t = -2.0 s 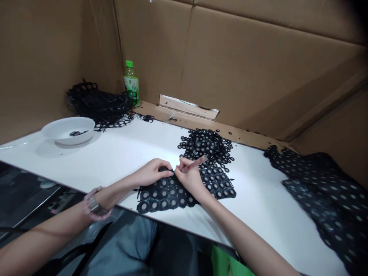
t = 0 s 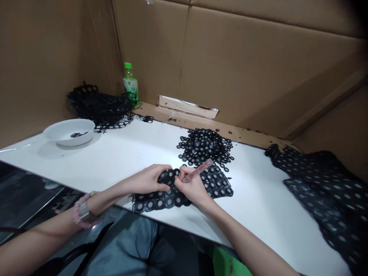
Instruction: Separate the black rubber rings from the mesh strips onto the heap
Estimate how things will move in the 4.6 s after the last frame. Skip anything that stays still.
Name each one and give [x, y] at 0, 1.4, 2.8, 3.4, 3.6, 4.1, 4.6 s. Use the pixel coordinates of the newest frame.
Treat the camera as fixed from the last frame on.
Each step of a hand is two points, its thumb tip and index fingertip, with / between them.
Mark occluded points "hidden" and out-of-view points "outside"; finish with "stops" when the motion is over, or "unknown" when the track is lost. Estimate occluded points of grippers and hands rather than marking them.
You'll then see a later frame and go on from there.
black rubber mesh strip of rings: [178, 192] [178, 190] [176, 189] [175, 189] [173, 190] [175, 186] [173, 183]
pink pen-shaped pick tool: [197, 172] [201, 175] [200, 176] [199, 177] [196, 183] [206, 157] [197, 155]
left hand: [169, 188]/[173, 176] [170, 197]/[175, 176] [169, 194]/[171, 179] [169, 194]/[170, 180] [170, 195]/[171, 180] [171, 176]/[164, 175] [172, 167]/[167, 171]
right hand: [177, 178]/[185, 183] [178, 183]/[186, 187] [176, 183]/[185, 188] [175, 184]/[184, 189] [173, 185]/[183, 192] [180, 164]/[190, 166] [179, 160]/[184, 163]

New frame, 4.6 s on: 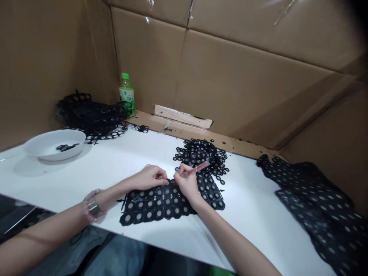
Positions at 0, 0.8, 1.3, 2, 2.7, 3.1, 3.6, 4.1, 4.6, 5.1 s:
pink pen-shaped pick tool: [195, 169] [200, 170] [197, 173] [200, 173] [197, 183] [194, 190] [202, 181] [199, 190] [197, 192] [195, 197]
left hand: [169, 182]/[165, 186] [171, 180]/[167, 184] [169, 189]/[168, 183] [171, 194]/[173, 181] [169, 200]/[177, 184] [169, 199]/[176, 185] [169, 212]/[177, 185] [167, 210]/[179, 184] [168, 212]/[175, 186] [168, 209]/[173, 190]
right hand: [177, 174]/[183, 178] [179, 173]/[185, 177] [177, 178]/[184, 182] [179, 175]/[188, 179] [176, 189]/[184, 193] [174, 192]/[183, 197] [179, 187]/[188, 192] [177, 197]/[186, 202] [175, 199]/[185, 204] [174, 201]/[183, 207]

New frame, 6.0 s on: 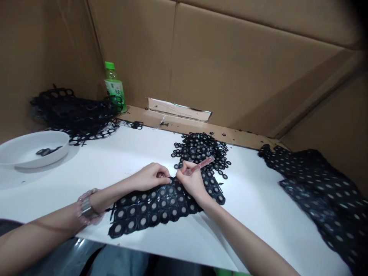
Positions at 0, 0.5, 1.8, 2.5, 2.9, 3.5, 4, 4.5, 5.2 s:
pink pen-shaped pick tool: [198, 166] [204, 166] [208, 171] [203, 180] [203, 182] [206, 178] [209, 182] [204, 183] [205, 181]
left hand: [171, 181]/[168, 183] [174, 187]/[171, 182] [176, 195]/[172, 179] [173, 200]/[162, 197] [172, 200]/[161, 196] [174, 196]/[168, 198] [171, 204]/[172, 196] [169, 201]/[172, 196] [171, 197]/[170, 192]
right hand: [180, 172]/[185, 175] [182, 169]/[190, 173] [184, 173]/[193, 178] [180, 186]/[190, 192] [180, 187]/[189, 193] [182, 183]/[192, 189] [182, 185]/[193, 191] [181, 189]/[191, 194] [180, 188]/[190, 192]

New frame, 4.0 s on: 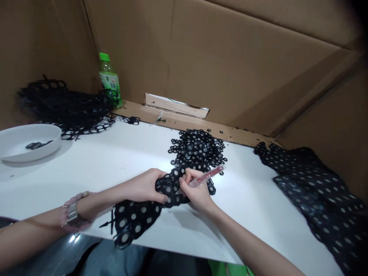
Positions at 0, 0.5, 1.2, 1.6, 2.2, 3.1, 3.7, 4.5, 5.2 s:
black rubber mesh strip of rings: [163, 195] [161, 195] [160, 194] [160, 188] [160, 189] [158, 191] [159, 192] [158, 195] [156, 197]
pink pen-shaped pick tool: [205, 177] [201, 179] [202, 176] [205, 154] [196, 158] [197, 160] [199, 160] [197, 168] [205, 167]
left hand: [168, 199]/[168, 191] [165, 196]/[168, 191] [167, 192]/[167, 187] [174, 168]/[168, 172] [169, 169]/[166, 170] [170, 175]/[167, 170] [170, 175]/[170, 170] [170, 189]/[173, 173] [168, 184]/[170, 174]
right hand: [179, 180]/[190, 186] [177, 184]/[187, 189] [176, 183]/[186, 187] [180, 158]/[190, 161] [178, 161]/[184, 165] [177, 166]/[185, 169] [178, 166]/[185, 170] [176, 177]/[184, 180] [180, 174]/[190, 178]

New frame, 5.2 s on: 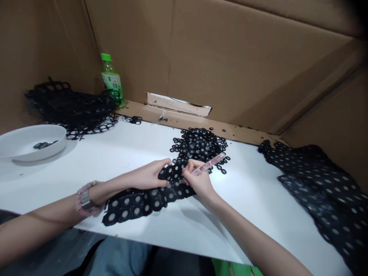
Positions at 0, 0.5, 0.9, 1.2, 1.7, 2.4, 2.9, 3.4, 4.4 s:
black rubber mesh strip of rings: [158, 195] [155, 200] [154, 201] [154, 202] [153, 201] [154, 195] [153, 196] [152, 198] [152, 200]
pink pen-shaped pick tool: [207, 166] [201, 172] [200, 174] [199, 183] [202, 170] [201, 158] [194, 162] [203, 161] [203, 162]
left hand: [170, 182]/[172, 173] [171, 201]/[176, 173] [171, 200]/[178, 172] [168, 196]/[178, 173] [170, 191]/[176, 178] [172, 171]/[165, 175] [171, 171]/[165, 175] [174, 178]/[160, 176] [176, 176]/[170, 179]
right hand: [182, 173]/[192, 177] [179, 182]/[188, 184] [179, 184]/[187, 187] [176, 186]/[186, 191] [178, 181]/[188, 182] [181, 160]/[188, 166] [176, 163]/[184, 169] [182, 166]/[190, 170] [181, 167]/[189, 172]

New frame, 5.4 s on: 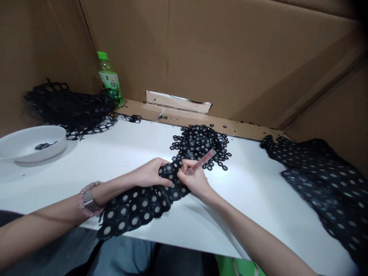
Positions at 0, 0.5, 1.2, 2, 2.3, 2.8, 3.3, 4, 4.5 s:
black rubber mesh strip of rings: [152, 198] [153, 198] [154, 204] [153, 205] [150, 205] [154, 198] stops
pink pen-shaped pick tool: [200, 163] [197, 169] [203, 169] [203, 171] [200, 183] [202, 162] [196, 156] [190, 160] [202, 151]
left hand: [172, 184]/[171, 178] [173, 184]/[178, 177] [175, 195]/[181, 167] [175, 195]/[182, 168] [174, 193]/[179, 172] [172, 166]/[168, 171] [168, 168]/[166, 172] [169, 168]/[167, 173] [167, 166]/[165, 173]
right hand: [180, 171]/[188, 175] [179, 173]/[188, 177] [182, 178]/[191, 182] [181, 180]/[191, 185] [179, 184]/[189, 190] [179, 174]/[189, 176] [176, 161]/[182, 165] [174, 164]/[179, 168] [181, 153]/[187, 156]

